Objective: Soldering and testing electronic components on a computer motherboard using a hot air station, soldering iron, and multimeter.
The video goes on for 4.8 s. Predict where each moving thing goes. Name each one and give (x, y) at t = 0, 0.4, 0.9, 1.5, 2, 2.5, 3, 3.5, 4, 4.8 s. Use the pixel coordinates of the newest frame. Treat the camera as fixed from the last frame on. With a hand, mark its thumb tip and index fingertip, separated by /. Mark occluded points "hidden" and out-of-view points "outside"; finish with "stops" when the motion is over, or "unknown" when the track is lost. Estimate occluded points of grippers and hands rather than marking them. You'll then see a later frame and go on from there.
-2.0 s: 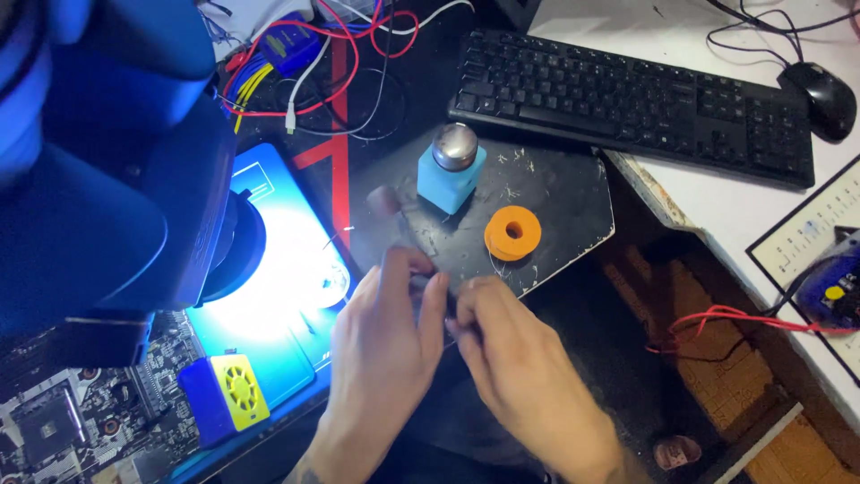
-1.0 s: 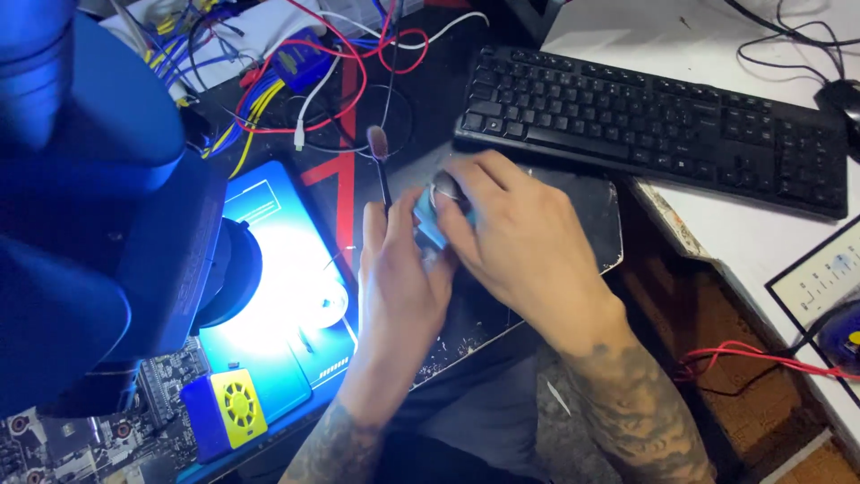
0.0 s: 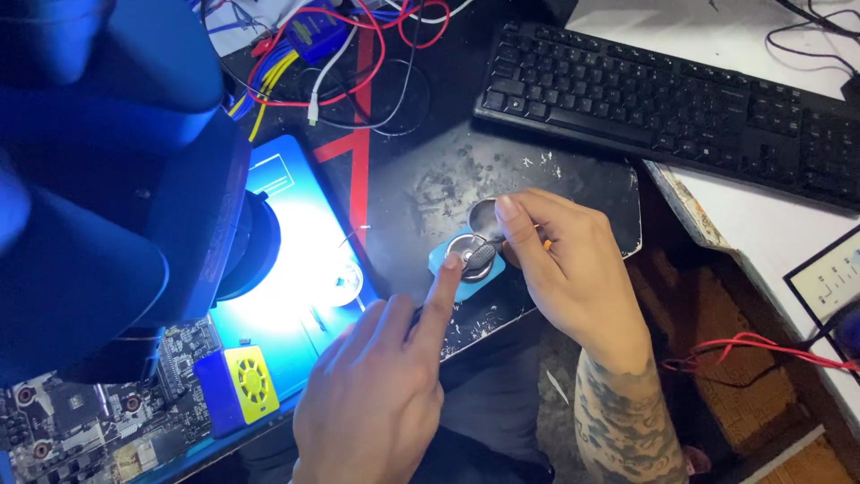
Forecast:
black toothbrush: (433, 293) (431, 293) (411, 295) (406, 297) (406, 300) (346, 376) outside outside outside outside
light blue pump bottle with metal lid: (466, 265) (464, 266) (467, 263) (469, 265) (475, 264) (483, 243) (480, 251) stops
left hand: (422, 368)/(447, 256) (421, 363)/(449, 248) (411, 352)/(432, 242) (410, 356)/(427, 247) (414, 342)/(428, 240) (357, 415)/(361, 319) outside/(148, 449) outside/(157, 452) outside/(165, 446) outside/(180, 442)
right hand: (502, 203)/(494, 221) (498, 203)/(488, 220) (497, 215)/(482, 194) (491, 218)/(479, 191) (486, 228)/(479, 200) (472, 253)/(464, 228) (263, 479)/(229, 472) outside outside (241, 483)/(215, 481)

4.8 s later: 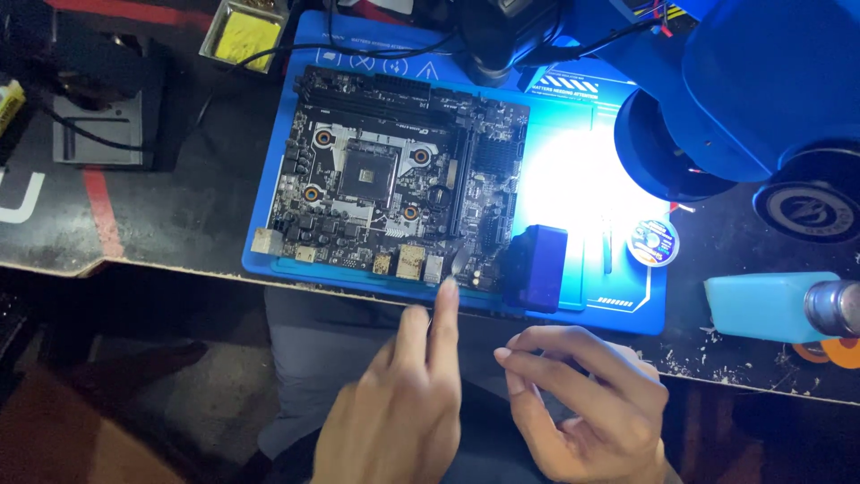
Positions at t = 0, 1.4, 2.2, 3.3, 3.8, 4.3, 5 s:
black toothbrush: (433, 332) (463, 335) (750, 430) outside outside stops
left hand: (431, 369)/(434, 281) (462, 372)/(466, 285) outside outside (805, 457)/(853, 453) (666, 373)/(709, 368) (584, 346)/(625, 240)
right hand: (515, 366)/(509, 350) (501, 340)/(498, 312) (718, 453)/(706, 411) outside outside (733, 401)/(764, 366) (640, 318)/(689, 259)

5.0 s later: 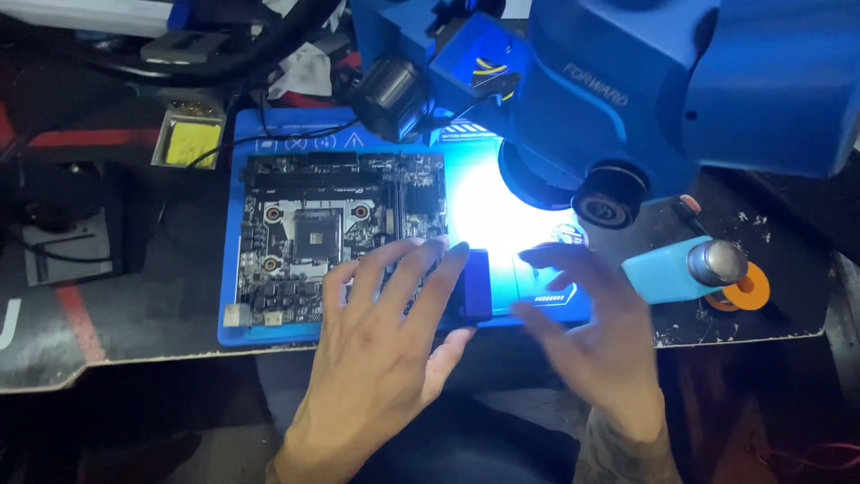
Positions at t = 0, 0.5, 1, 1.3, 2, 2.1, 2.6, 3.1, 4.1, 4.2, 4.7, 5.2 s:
small blue and yellow fan: (470, 285) (470, 285) (470, 285) (470, 285) (499, 283) (497, 281) (497, 278) (504, 275) (533, 285) (521, 306) outside outside
left hand: (464, 341)/(460, 249) (465, 343)/(449, 230) (434, 327)/(408, 218) (424, 324)/(403, 220) (413, 293)/(411, 267) (417, 296)/(416, 267) (429, 302)/(427, 273) (420, 291)/(418, 263) (430, 334)/(424, 309) (450, 362)/(444, 311) (78, 352)/outside outside
right hand: (512, 309)/(534, 255) (572, 223)/(583, 223) (587, 210)/(600, 209) (588, 206)/(603, 199) (484, 331)/(518, 230) (488, 328)/(513, 229) (487, 322)/(505, 229) (497, 321)/(515, 230) (559, 311)/(562, 280) (552, 337)/(560, 300) (262, 365)/(236, 361) (103, 391)/(61, 365)

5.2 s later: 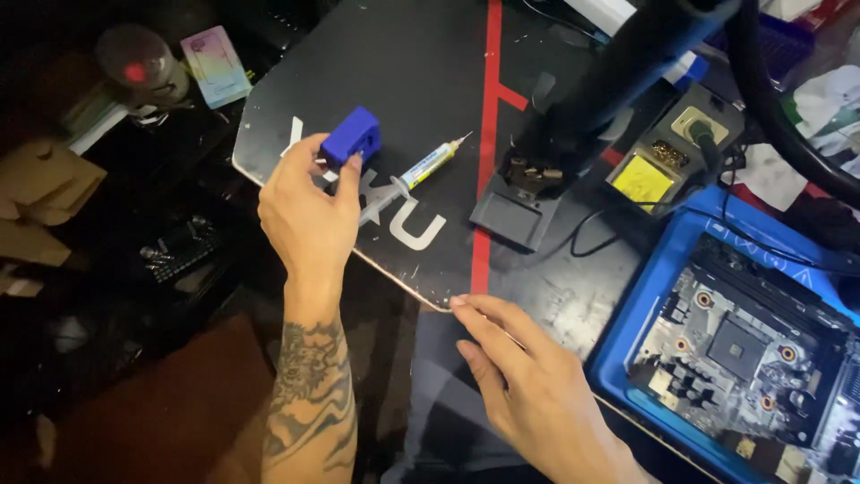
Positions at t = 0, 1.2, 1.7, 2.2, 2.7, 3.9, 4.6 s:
small blue and yellow fan: (351, 138) (516, 215) stops
yellow flux syringe: (410, 179) (633, 448) outside outside outside outside (802, 420)
left hand: (354, 156)/(327, 140) outside/(630, 460) outside outside outside outside (648, 333)/(782, 424)
right hand: (464, 349)/(456, 308) outside outside outside outside outside outside

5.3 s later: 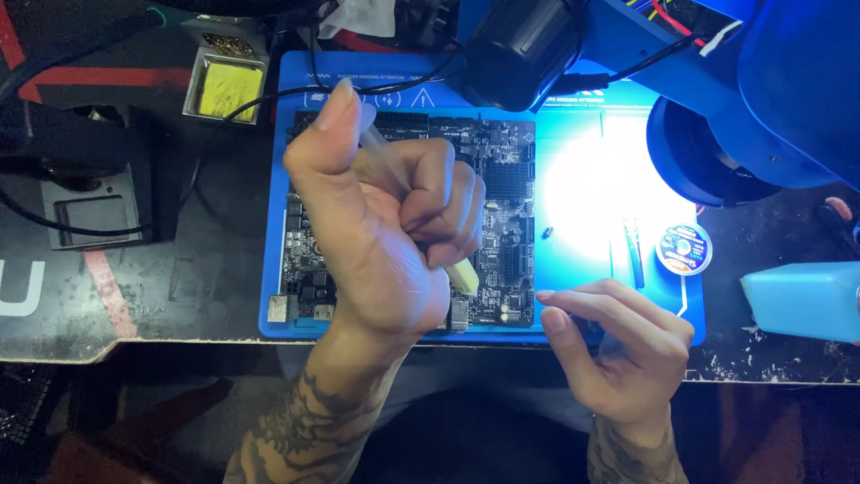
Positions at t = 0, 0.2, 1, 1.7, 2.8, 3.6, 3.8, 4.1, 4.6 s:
yellow flux syringe: (419, 215) (424, 214) (431, 213) (276, 256) (262, 250) (254, 249) stops
small round spool of desoldering wick: (684, 247) (684, 247) (684, 247) (684, 247) (684, 247) (772, 288) (759, 369) (528, 344) (411, 181)
left hand: (316, 101)/(384, 236) (325, 100)/(393, 235) (351, 85)/(406, 230) (112, 203)/(266, 259) (248, 342)/(278, 289) (625, 415)/(661, 386) (589, 410)/(616, 378) (241, 297)/(224, 266) (190, 83)/(98, 1)
right hand: (548, 301)/(551, 291) (552, 300)/(552, 288) (550, 301)/(553, 291) (555, 301)/(558, 293) (551, 317)/(557, 304) (753, 297)/(781, 274) (748, 387)/(797, 369) (523, 370)/(531, 329) (398, 222)/(399, 160)

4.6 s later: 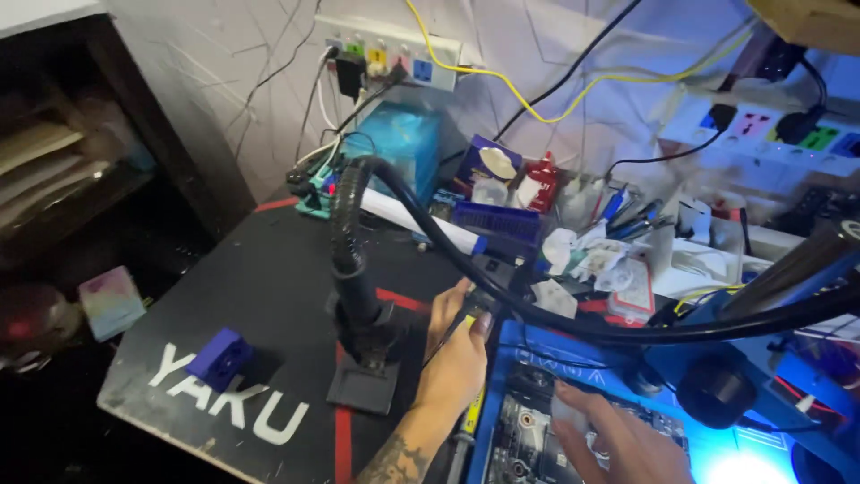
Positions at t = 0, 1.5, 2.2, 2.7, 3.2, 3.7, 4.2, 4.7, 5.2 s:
small round spool of desoldering wick: (570, 407) outside outside outside outside outside outside outside outside
soldering iron with green grip: (470, 307) outside outside outside outside outside outside stops
left hand: (485, 317)/(468, 278) outside outside outside outside outside outside outside outside
right hand: (558, 432)/(566, 392) outside outside outside outside outside outside outside outside

